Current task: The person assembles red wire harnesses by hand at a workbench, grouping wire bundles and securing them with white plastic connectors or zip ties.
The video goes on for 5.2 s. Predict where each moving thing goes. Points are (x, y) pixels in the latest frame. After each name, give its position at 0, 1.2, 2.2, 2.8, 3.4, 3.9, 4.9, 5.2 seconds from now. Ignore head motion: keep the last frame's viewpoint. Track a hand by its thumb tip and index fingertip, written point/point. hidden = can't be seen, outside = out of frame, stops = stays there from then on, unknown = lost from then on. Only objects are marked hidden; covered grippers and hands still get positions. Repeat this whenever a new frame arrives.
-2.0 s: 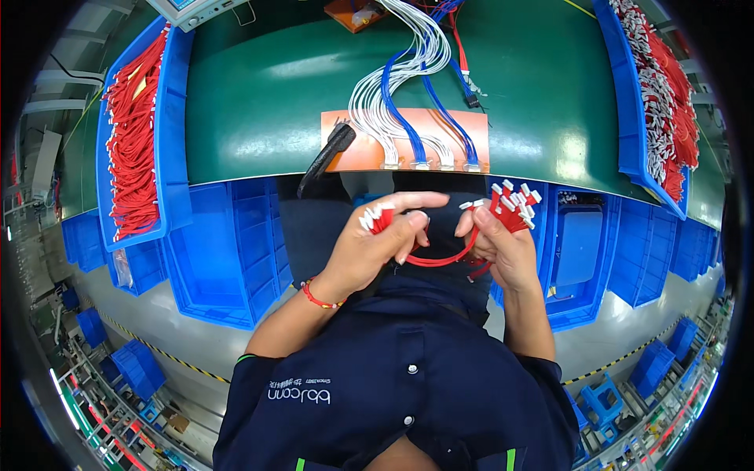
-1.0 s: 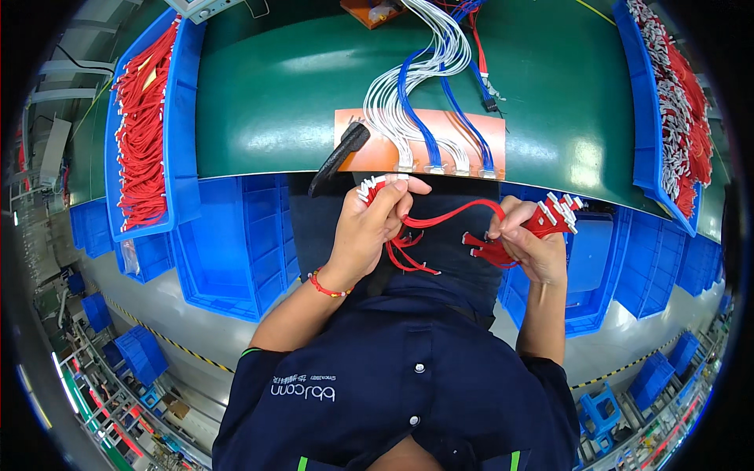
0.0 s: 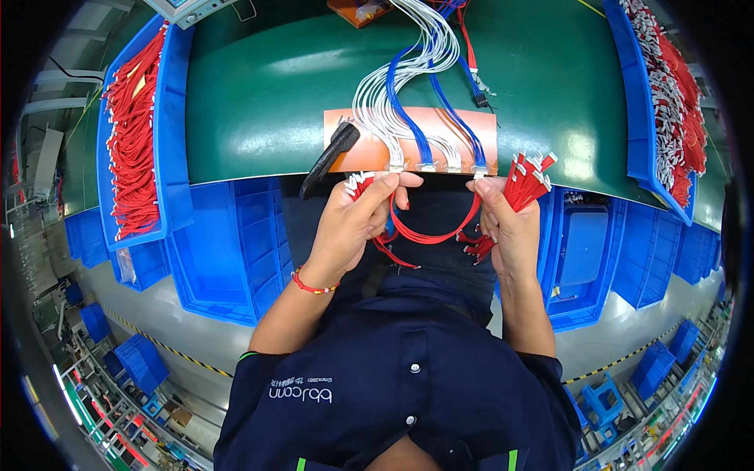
bundle of red wire harnesses: (363, 190) (363, 191) (409, 227) (369, 195) (370, 192) (368, 188) (367, 185) (376, 188)
bundle of red wire harnesses: (522, 191) (543, 209) (469, 240) (555, 221) (505, 200) (516, 191) (521, 190) (515, 192)
red wire harness: hidden hidden hidden (453, 231) (434, 240) (439, 237) (436, 234) (444, 240)
left hand: (391, 177)/(415, 182) (387, 177)/(414, 185) (450, 224)/(466, 206) (395, 184)/(416, 198) (394, 178)/(418, 187) (395, 175)/(417, 182) (394, 175)/(418, 180) (396, 178)/(425, 186)
right hand: (483, 181)/(475, 187) (509, 193)/(493, 193) (448, 229)/(446, 198) (524, 223)/(515, 216) (471, 200)/(460, 203) (483, 184)/(475, 189) (487, 177)/(470, 179) (485, 188)/(467, 188)

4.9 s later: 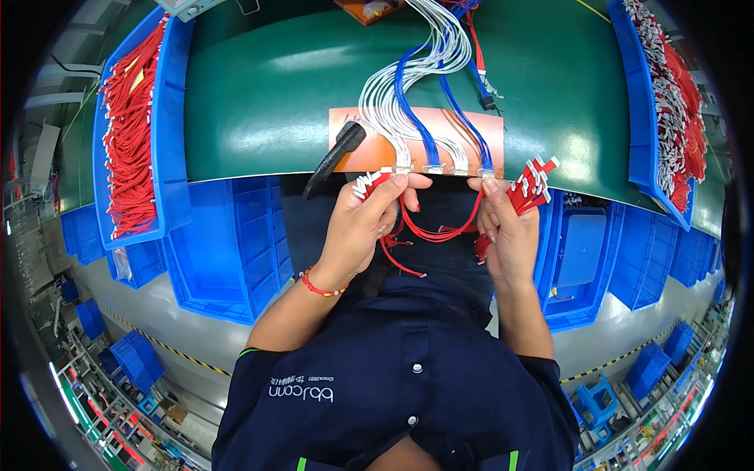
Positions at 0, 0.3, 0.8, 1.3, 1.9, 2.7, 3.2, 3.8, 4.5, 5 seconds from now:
bundle of red wire harnesses: (372, 186) (382, 189) (390, 214) (383, 212) (376, 194) (373, 187) (374, 187) (374, 189) (374, 189) (397, 219)
bundle of red wire harnesses: (525, 194) (519, 196) (514, 211) (479, 272) (551, 220) (522, 191) (524, 187) (528, 188) (533, 198) (514, 215)
red wire harness: (441, 237) (449, 242) (438, 258) (425, 234) hidden hidden hidden hidden hidden hidden
red wire harness: hidden hidden hidden (448, 220) (449, 239) (443, 235) (443, 241) (447, 242) (448, 244) (441, 265)
left hand: (401, 177)/(424, 182) (402, 180)/(431, 189) (424, 205)/(442, 228) (427, 200)/(442, 197) (399, 185)/(424, 195) (397, 175)/(420, 184) (401, 179)/(424, 183) (403, 180)/(425, 183) (399, 179)/(424, 185) (434, 216)/(455, 214)
right hand: (492, 181)/(476, 182) (490, 192)/(472, 191) (480, 212)/(462, 220) (460, 242)/(457, 209) (523, 222)/(507, 211) (492, 186)/(479, 188) (491, 185)/(478, 190) (494, 184)/(479, 188) (509, 190)/(483, 188) (478, 216)/(462, 218)

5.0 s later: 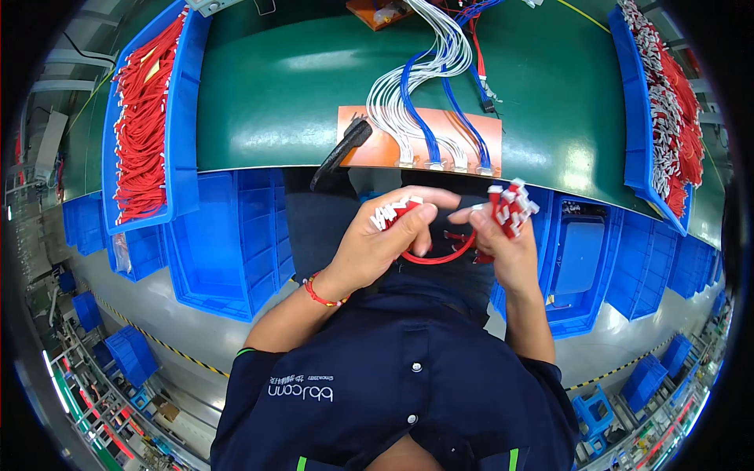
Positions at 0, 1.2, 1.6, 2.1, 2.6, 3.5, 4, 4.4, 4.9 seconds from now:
bundle of red wire harnesses: (396, 213) (373, 190) (375, 189) (370, 185) (370, 184) (395, 212) (355, 200) (369, 201) (373, 197)
bundle of red wire harnesses: (509, 212) (527, 213) (513, 196) (518, 193) (520, 191) (508, 215) (524, 235) (520, 234) (554, 211)
red wire harness: hidden (436, 259) (435, 246) (443, 242) (440, 245) (439, 262) (434, 243) hidden hidden
red wire harness: hidden hidden hidden hidden hidden hidden (443, 209) (448, 219) (458, 218)
left hand: (431, 209)/(452, 210) (401, 177)/(421, 190) (400, 178)/(422, 188) (398, 177)/(418, 181) (396, 170)/(421, 181) (430, 209)/(450, 216) (389, 180)/(418, 177) (400, 191)/(427, 187) (402, 186)/(416, 193)
right hand: (474, 213)/(459, 215) (496, 219)/(473, 218) (481, 191)/(464, 196) (488, 184)/(472, 187) (490, 180)/(470, 180) (472, 214)/(461, 224) (491, 236)/(475, 218) (493, 241)/(478, 240) (532, 213)/(516, 209)

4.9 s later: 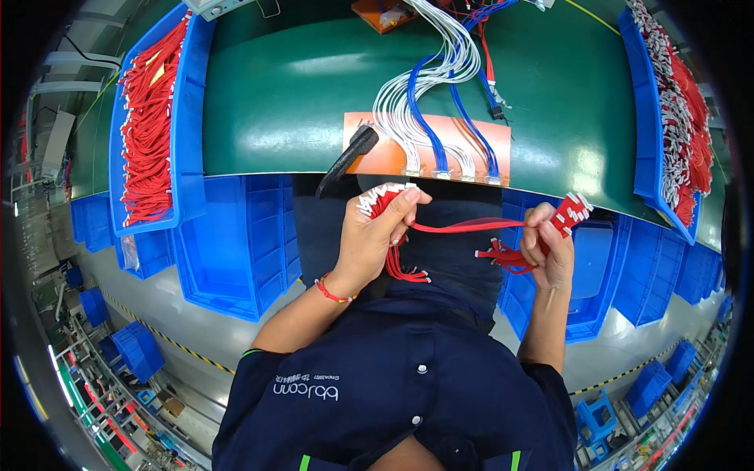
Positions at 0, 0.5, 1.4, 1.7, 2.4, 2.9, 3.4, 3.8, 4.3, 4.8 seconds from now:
bundle of red wire harnesses: (382, 203) (384, 197) (381, 197) (380, 195) (388, 194) (409, 214) (418, 220) (382, 204) (382, 197) (380, 190)
bundle of red wire harnesses: (563, 220) (525, 210) (534, 201) (534, 203) (539, 216) (522, 220) (460, 242) (545, 235) (554, 223) (541, 209)
red wire harness: (467, 226) (444, 249) (446, 249) (444, 249) (453, 249) (453, 265) hidden hidden hidden hidden
left hand: (411, 193)/(425, 199) (411, 183)/(428, 189) (410, 183)/(426, 191) (409, 183)/(427, 189) (415, 182)/(438, 193) (443, 217)/(458, 221) (443, 216)/(460, 211) (402, 192)/(417, 213) (408, 184)/(425, 198) (405, 179)/(427, 191)
right hand: (541, 222)/(526, 217) (488, 207)/(480, 210) (497, 194)/(486, 200) (499, 193)/(486, 195) (516, 202)/(499, 199) (488, 214)/(473, 223) (458, 236)/(454, 196) (519, 235)/(507, 227) (540, 242)/(517, 230) (507, 200)/(485, 202)

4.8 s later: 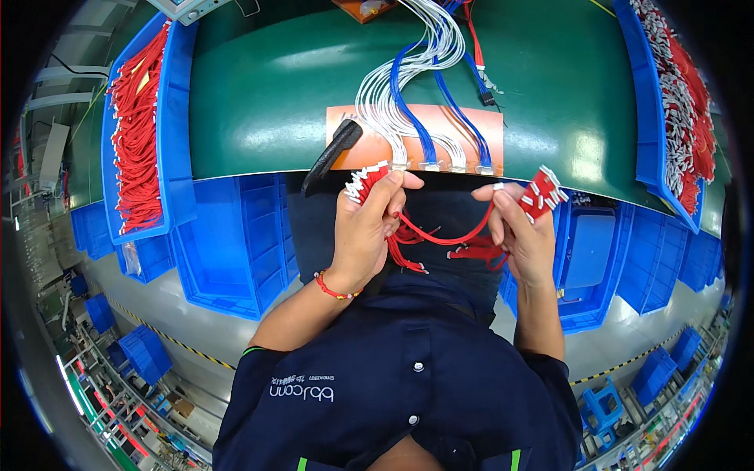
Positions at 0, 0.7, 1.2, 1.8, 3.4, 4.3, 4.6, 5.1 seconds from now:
bundle of red wire harnesses: (538, 199) (523, 184) (529, 181) (526, 193) (541, 216) (523, 192) (529, 189) (536, 203)
right hand: (503, 191)/(479, 193) (491, 182)/(472, 185) (494, 179)/(472, 182) (501, 187)/(479, 190) (509, 228)/(497, 224) (493, 183)/(475, 186) (496, 181)/(475, 181) (511, 191)/(492, 191)

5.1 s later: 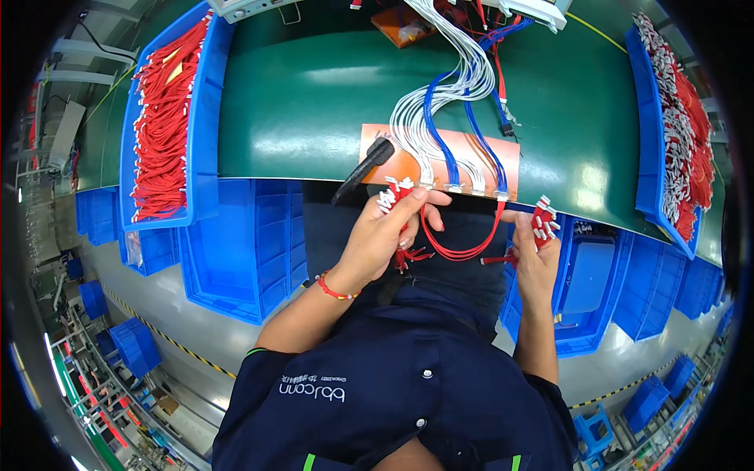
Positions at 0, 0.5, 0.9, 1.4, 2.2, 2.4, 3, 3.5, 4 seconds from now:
bundle of red wire harnesses: (397, 197) (413, 223) (408, 225) (394, 209) (393, 198) (392, 195) (394, 195) (398, 202) (422, 230)
bundle of red wire harnesses: (542, 225) (532, 232) (487, 256) (568, 235) (527, 216) (530, 212) (534, 212) (538, 222) (522, 229)
red wire harness: (461, 254) (464, 274) (440, 271) hidden hidden hidden hidden hidden hidden
red wire harness: hidden hidden (466, 232) (469, 252) (454, 252) (455, 249) (457, 255) (460, 256) (458, 275)
left hand: (421, 189)/(444, 201) (443, 214)/(460, 234) (445, 219)/(463, 219) (417, 199)/(437, 209) (419, 193)/(435, 204) (418, 192)/(436, 200) (419, 190)/(440, 199) (423, 193)/(443, 207) (454, 226)/(470, 238)
right hand: (520, 213)/(501, 213) (501, 232)/(485, 234) (469, 259)/(463, 231) (547, 237)/(536, 225) (498, 210)/(485, 212) (503, 206)/(490, 205) (507, 203)/(489, 203) (519, 212)/(500, 207) (492, 228)/(476, 232)

